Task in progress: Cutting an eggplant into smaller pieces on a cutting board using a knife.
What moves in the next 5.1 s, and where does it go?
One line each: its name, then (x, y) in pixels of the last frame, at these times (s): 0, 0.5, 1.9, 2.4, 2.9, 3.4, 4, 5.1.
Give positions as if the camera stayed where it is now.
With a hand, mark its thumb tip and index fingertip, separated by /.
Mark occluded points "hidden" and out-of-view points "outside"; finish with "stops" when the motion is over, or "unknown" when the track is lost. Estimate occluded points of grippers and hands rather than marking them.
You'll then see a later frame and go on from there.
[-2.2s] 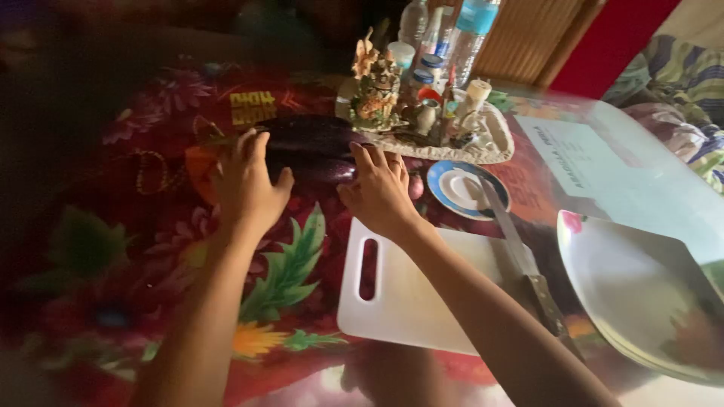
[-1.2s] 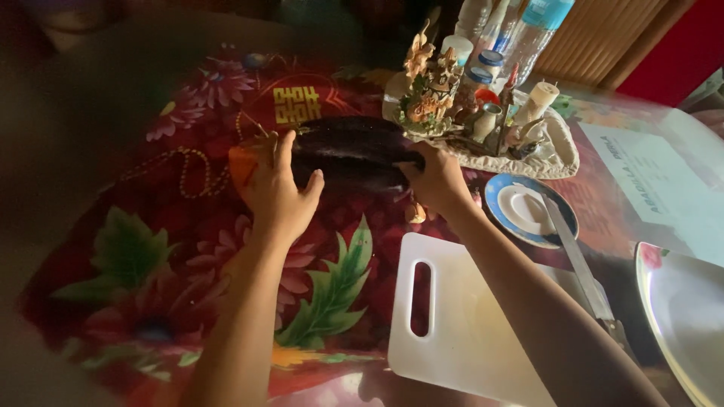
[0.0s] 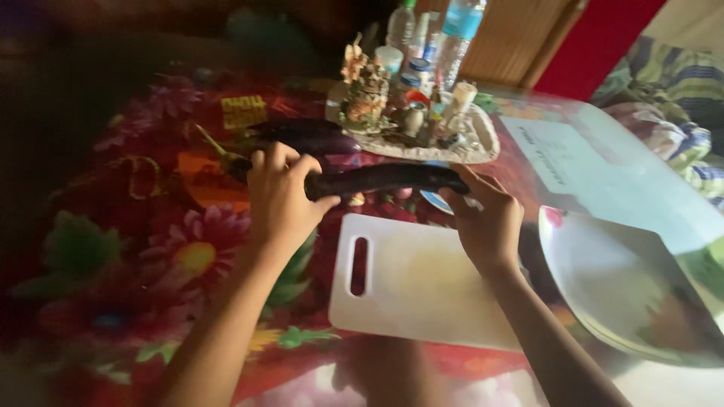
long purple eggplant: (368, 179) (398, 235) (418, 251) (420, 251) (424, 255) (426, 252) (422, 253) (422, 261)
kitchen knife with dark handle: (498, 232) (498, 232) (506, 253) (479, 254) (461, 272) (468, 303) (466, 319) (448, 277)
left hand: (333, 199)/(314, 174) (357, 253)/(346, 222) (410, 268)/(400, 240) (414, 270)/(399, 240) (418, 279)/(398, 249) (422, 268)/(401, 243) (418, 269)/(404, 249) (420, 277)/(409, 254)
right hand: (445, 195)/(455, 165) (475, 257)/(487, 227) (515, 289)/(513, 272) (485, 298)/(485, 256) (474, 348)/(476, 277) (474, 388)/(475, 296) outside/(476, 312) (455, 340)/(457, 272)

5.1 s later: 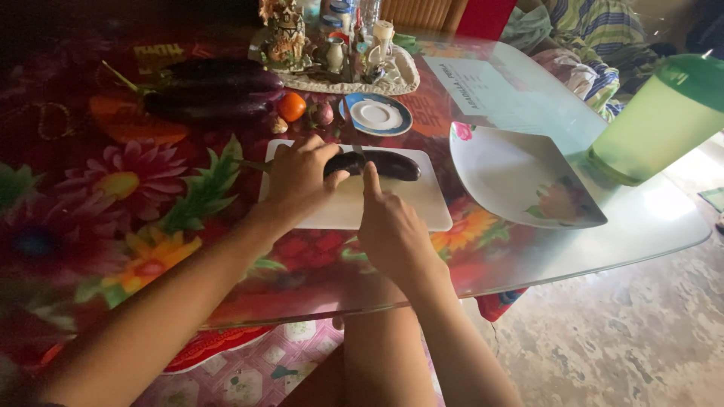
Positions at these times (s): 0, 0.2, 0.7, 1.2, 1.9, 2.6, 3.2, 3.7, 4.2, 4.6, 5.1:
kitchen knife with dark handle: (361, 158) (366, 174) (357, 153) (360, 173) (356, 161) (352, 165) (353, 177) (353, 183) (354, 190) (359, 198) (358, 199)
right hand: (374, 218)/(374, 163) (384, 241)/(376, 172) (369, 203)/(368, 152) (360, 241)/(369, 173) (363, 226)/(369, 163) (361, 225)/(364, 171) (352, 239)/(364, 183) (364, 236)/(365, 194) (369, 252)/(370, 197) (364, 265)/(371, 207) (380, 259)/(369, 208)

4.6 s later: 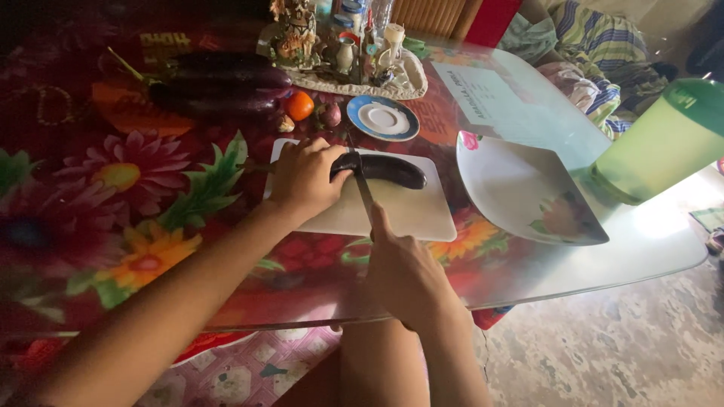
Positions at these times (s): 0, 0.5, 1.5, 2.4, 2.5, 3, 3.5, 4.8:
long purple eggplant: (348, 163) (348, 160) (347, 159) (347, 159) (343, 161) (342, 167) (342, 138) (306, 132)
kitchen knife with dark handle: (368, 200) (368, 202) (366, 200) (366, 195) (369, 205) (409, 191) (415, 158) (385, 159)
left hand: (349, 173)/(344, 156) (348, 171)/(342, 154) (342, 174)/(340, 153) (348, 178)/(341, 154) (344, 176)/(337, 154) (349, 189)/(337, 153) (358, 153)/(350, 122) (305, 120)/(300, 101)
right hand: (370, 267)/(378, 210) (387, 263)/(378, 211) (383, 261)/(384, 208) (370, 240)/(378, 198) (381, 243)/(375, 203) (412, 218)/(418, 189) (405, 198)/(414, 186) (385, 194)/(394, 191)

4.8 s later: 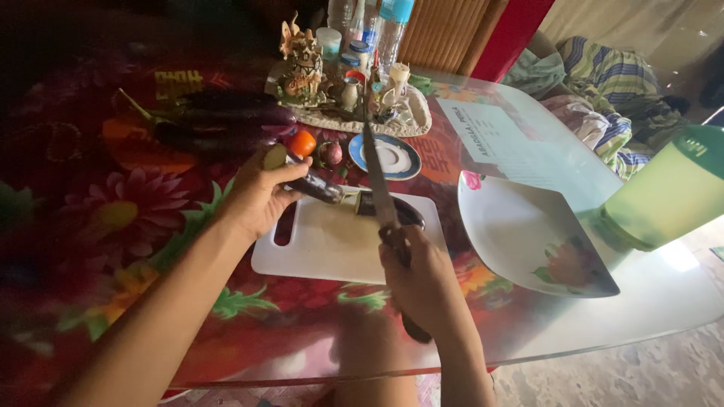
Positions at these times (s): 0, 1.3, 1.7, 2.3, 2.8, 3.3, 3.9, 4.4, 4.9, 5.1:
long purple eggplant: (303, 179) (342, 209) (347, 209) (346, 204) (346, 204) (349, 207) (346, 208) (344, 204) stops
kitchen knife with dark handle: (385, 210) (449, 175) (397, 193) (375, 209) (375, 207) (368, 196) (365, 200) (374, 223) (384, 237) (377, 221)
left hand: (303, 167)/(298, 147) (344, 220)/(340, 199) (358, 225)/(350, 195) (358, 216)/(349, 201) (358, 217)/(352, 196) (364, 220)/(358, 201) (360, 222)/(357, 201) (360, 213)/(355, 201) stops
right hand: (384, 248)/(394, 243) (434, 217)/(454, 199) (404, 223)/(414, 229) (388, 261)/(382, 214) (392, 258)/(385, 211) (381, 229)/(377, 189) (378, 243)/(372, 201) (389, 273)/(385, 228) (403, 285)/(391, 239) (389, 261)/(381, 216)

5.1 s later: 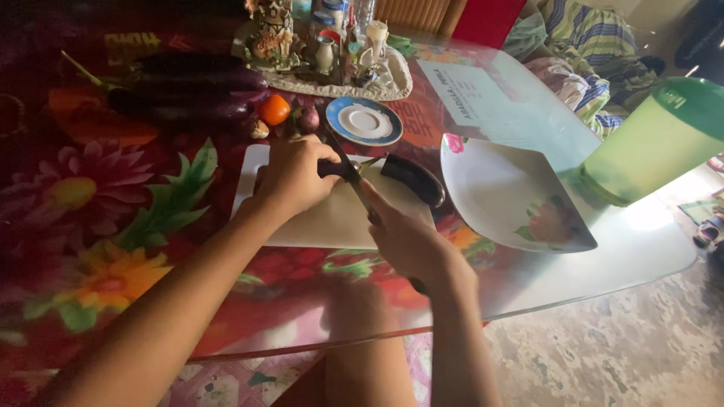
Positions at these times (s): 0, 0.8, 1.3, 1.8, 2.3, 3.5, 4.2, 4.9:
kitchen knife with dark handle: (359, 187) (367, 214) (359, 206) (367, 216) (372, 221) (360, 201) stops
right hand: (370, 226)/(363, 182) (387, 272)/(376, 214) (375, 249)/(364, 200) (383, 254)/(364, 199) (396, 275)/(377, 217) (388, 254)/(367, 199) (382, 255)/(365, 195) (381, 254)/(370, 201)

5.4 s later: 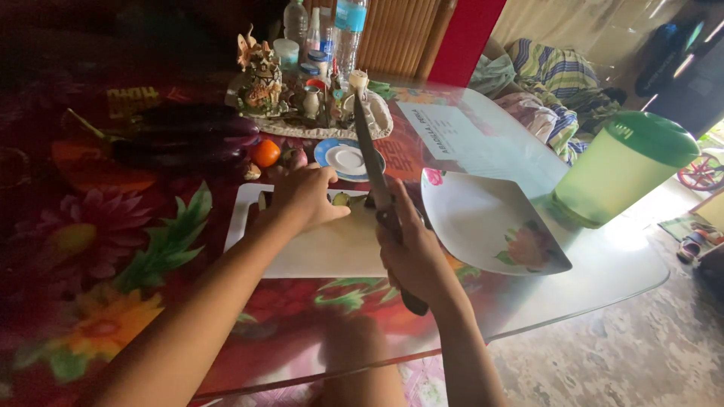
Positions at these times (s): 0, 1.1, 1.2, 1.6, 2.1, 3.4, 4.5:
long purple eggplant: (269, 201) (269, 201) (269, 201) (269, 201) (290, 205) (333, 177) (332, 179)
kitchen knife with dark handle: (380, 192) (432, 179) (432, 180) (432, 186) (397, 180) (362, 170) (348, 175)
eggplant stem end: (342, 200) (396, 160) (402, 162) hidden hidden (398, 170) (398, 170)
left hand: (343, 214)/(331, 184) (398, 173)/(384, 157) (401, 175)/(390, 157) (414, 172)/(394, 154) (326, 213)/(312, 178) (333, 175)/(337, 166) (335, 166)/(325, 148)
right hand: (379, 234)/(394, 181) (420, 199)/(446, 173) (421, 202)/(447, 176) (420, 208)/(444, 181) (390, 210)/(406, 175) (372, 205)/(369, 157) (362, 218)/(356, 163)

